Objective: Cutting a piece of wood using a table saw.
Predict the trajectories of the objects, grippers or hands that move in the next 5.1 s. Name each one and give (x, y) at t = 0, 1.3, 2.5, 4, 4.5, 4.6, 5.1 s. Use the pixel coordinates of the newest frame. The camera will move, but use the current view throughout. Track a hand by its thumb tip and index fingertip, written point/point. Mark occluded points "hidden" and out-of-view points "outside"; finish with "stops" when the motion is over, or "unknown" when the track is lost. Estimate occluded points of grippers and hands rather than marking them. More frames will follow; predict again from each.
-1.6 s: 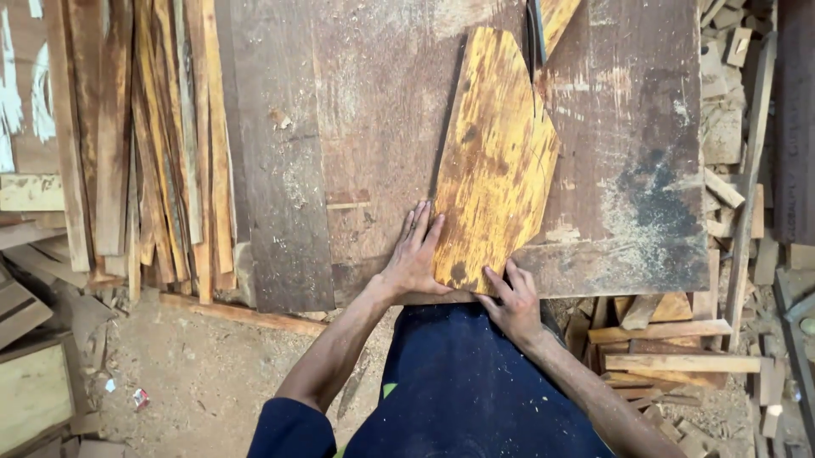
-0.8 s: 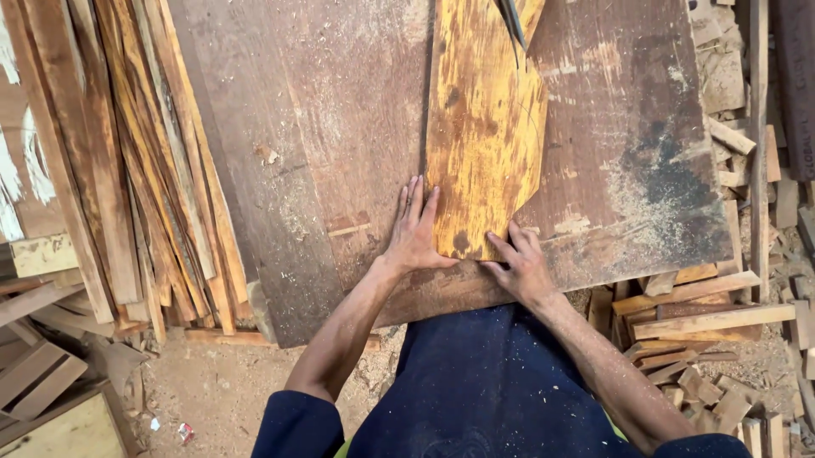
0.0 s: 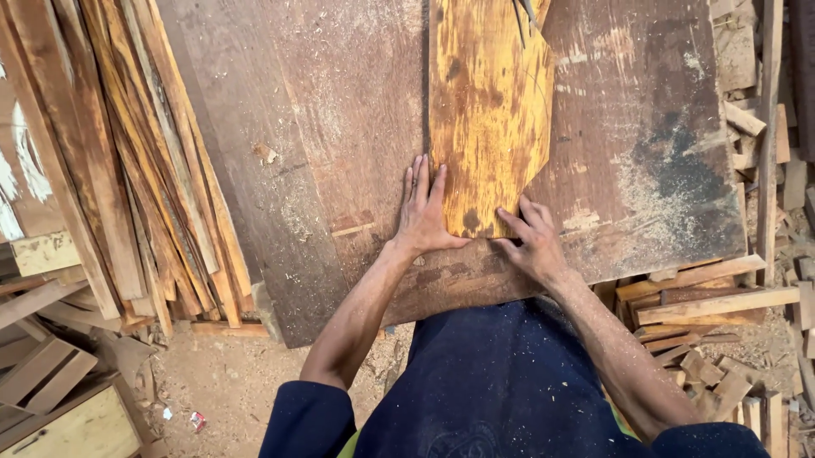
yellow shaped wooden board: (488, 108) (490, 95) (584, 144) (555, 233) (525, 238) (520, 215) (498, 166)
left hand: (472, 241)/(438, 165) (472, 236)/(439, 158) (478, 190)/(482, 100) (496, 183)/(471, 163) (387, 16)/outside (446, 113)/(430, 83) (493, 317)/(452, 232)
right hand: (496, 243)/(501, 210) (497, 238)/(503, 202) (609, 233)/(602, 157) (612, 313)/(579, 242) (533, 318)/(548, 260) (513, 301)/(547, 245) (528, 297)/(535, 246)

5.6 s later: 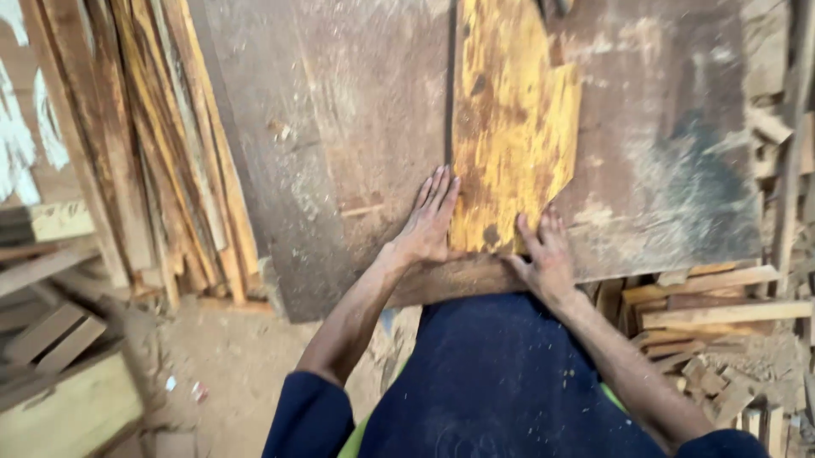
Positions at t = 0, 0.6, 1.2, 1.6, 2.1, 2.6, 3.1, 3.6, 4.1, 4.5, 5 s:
yellow shaped wooden board: (512, 121) (508, 124) (512, 115) (511, 108) (507, 118) (582, 186) (636, 147) (640, 128) (640, 174) (636, 132) outside
left hand: (470, 254)/(453, 178) (468, 253)/(455, 176) (486, 252)/(464, 171) (485, 242)/(464, 163) (505, 256)/(471, 176) (481, 208)/(465, 117) (562, 278)/(513, 225) (657, 293)/(589, 264) (592, 308)/(595, 298) (469, 338)/(467, 333) (457, 357)/(453, 354)
right hand: (504, 263)/(522, 220) (508, 256)/(521, 210) (520, 246)/(532, 201) (523, 238)/(532, 191) (536, 240)/(543, 194) (597, 271)/(650, 198) (628, 182)/(690, 131) (635, 193)/(700, 126) (670, 317)/(688, 244) (660, 276)/(681, 207) (654, 16)/outside

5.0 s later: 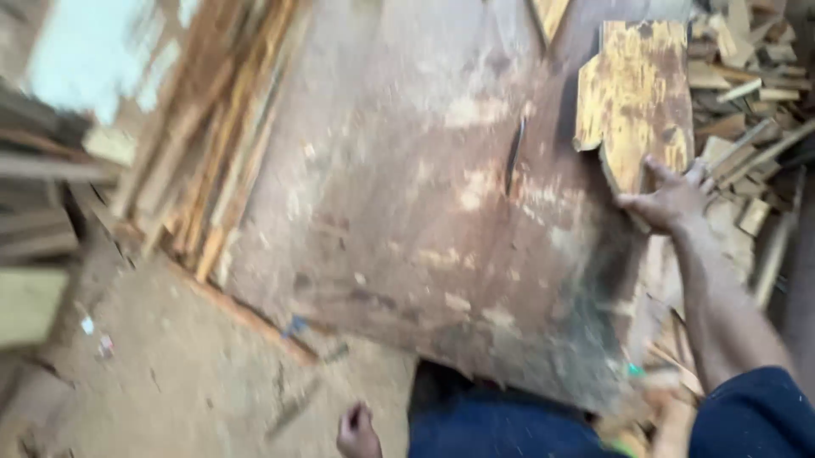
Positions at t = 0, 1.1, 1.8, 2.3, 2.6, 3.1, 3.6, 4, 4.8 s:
yellow shaped wooden board: (637, 112) (548, 236) (570, 261) (585, 261) (589, 251) stops
left hand: (365, 408)/(363, 405) (388, 405)/(382, 393) (550, 401)/(508, 340) (528, 393)/(497, 331) (531, 378)/(502, 316) (521, 368)/(498, 309) (513, 361)/(497, 298) (512, 354)/(495, 294) (499, 357)/(487, 293)
right hand: (617, 203)/(650, 158) (508, 350)/(547, 306) (549, 344)/(577, 304) (545, 353)/(573, 313) (548, 338)/(576, 303) (544, 334)/(573, 298) (539, 330)/(571, 294) (539, 325)/(571, 291) (521, 341)/(561, 297)

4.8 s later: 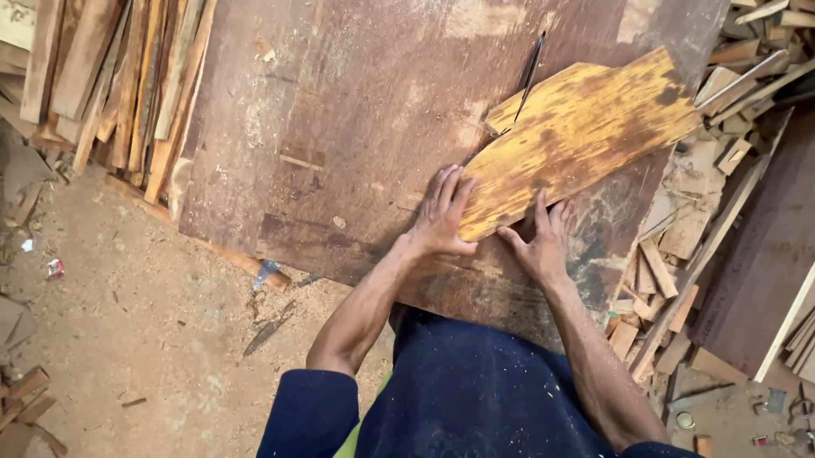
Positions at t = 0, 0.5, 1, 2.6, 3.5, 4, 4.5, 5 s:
yellow shaped wooden board: (579, 137) (593, 126) (593, 135) (481, 241) (483, 118) (505, 117) (516, 106) (515, 110)
left hand: (476, 245)/(471, 179) (475, 223)/(479, 159) (471, 225)/(478, 163) unknown
right hand: (499, 232)/(543, 190) (499, 214)/(548, 178) (500, 211)/(552, 181) (511, 297)/(561, 299) (431, 244)/(454, 211) (444, 218)/(475, 191) (448, 207)/(480, 179) (451, 207)/(479, 179)

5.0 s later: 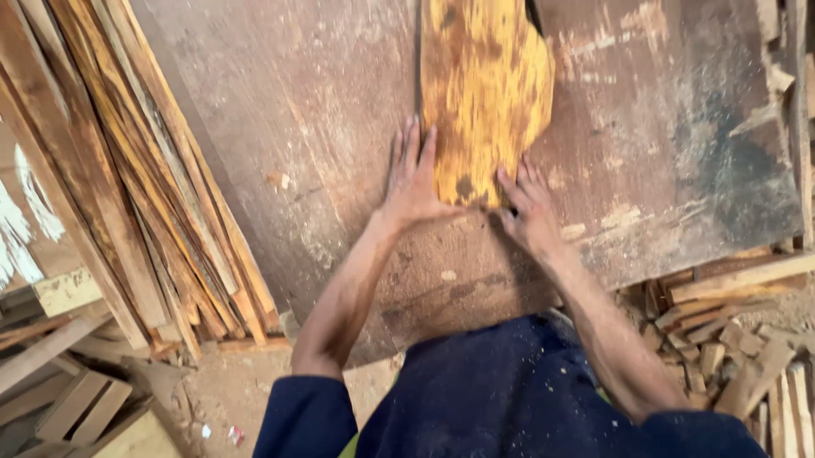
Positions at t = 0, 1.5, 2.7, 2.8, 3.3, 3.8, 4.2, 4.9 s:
yellow shaped wooden board: (484, 83) (478, 66) (481, 77) (481, 73) (478, 70) (476, 49) (474, 65) (469, 46)
left hand: (467, 211)/(428, 124) (471, 198)/(426, 114) (493, 199)/(439, 127) (494, 194)/(439, 119) (494, 190)/(437, 118) (497, 164)/(438, 89) (503, 195)/(444, 125) (520, 165)/(448, 101)
right hand: (494, 209)/(500, 168) (501, 191)/(501, 149) (528, 191)/(518, 158) (525, 186)/(517, 150) (524, 178)/(516, 144) (523, 147)/(525, 118) (525, 180)/(529, 152) (539, 149)/(539, 121)

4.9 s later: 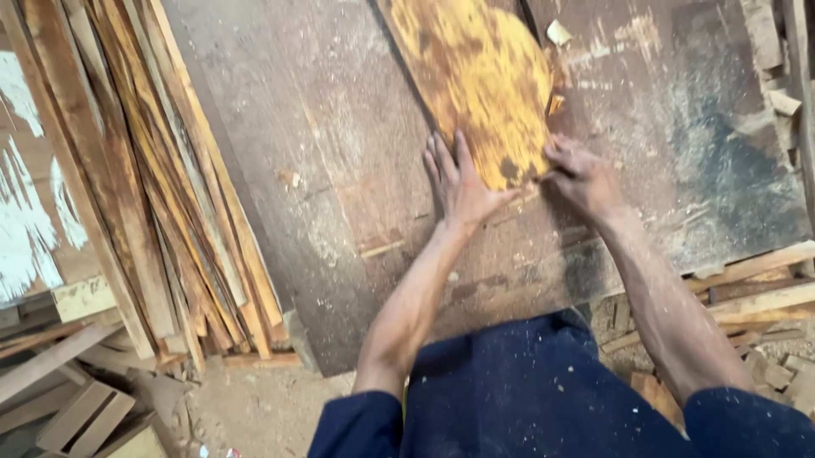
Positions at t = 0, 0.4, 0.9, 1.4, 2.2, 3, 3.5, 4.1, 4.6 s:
yellow shaped wooden board: (474, 74) (469, 79) (461, 86) (466, 71) (432, 176) (399, 297) (433, 316) outside outside
left hand: (526, 186)/(453, 124) (531, 181)/(458, 129) (538, 188)/(460, 143) (555, 162)/(473, 131) (437, 265)/(423, 239) (430, 355)/(424, 304) (396, 365)/(376, 322) outside/(646, 406) outside/(604, 437)
right hand: (544, 172)/(544, 144) (551, 160)/(552, 133) (562, 163)/(563, 142) (575, 138)/(577, 114) (512, 280)/(529, 237) (493, 417)/(487, 369) outside/(492, 451) outside outside

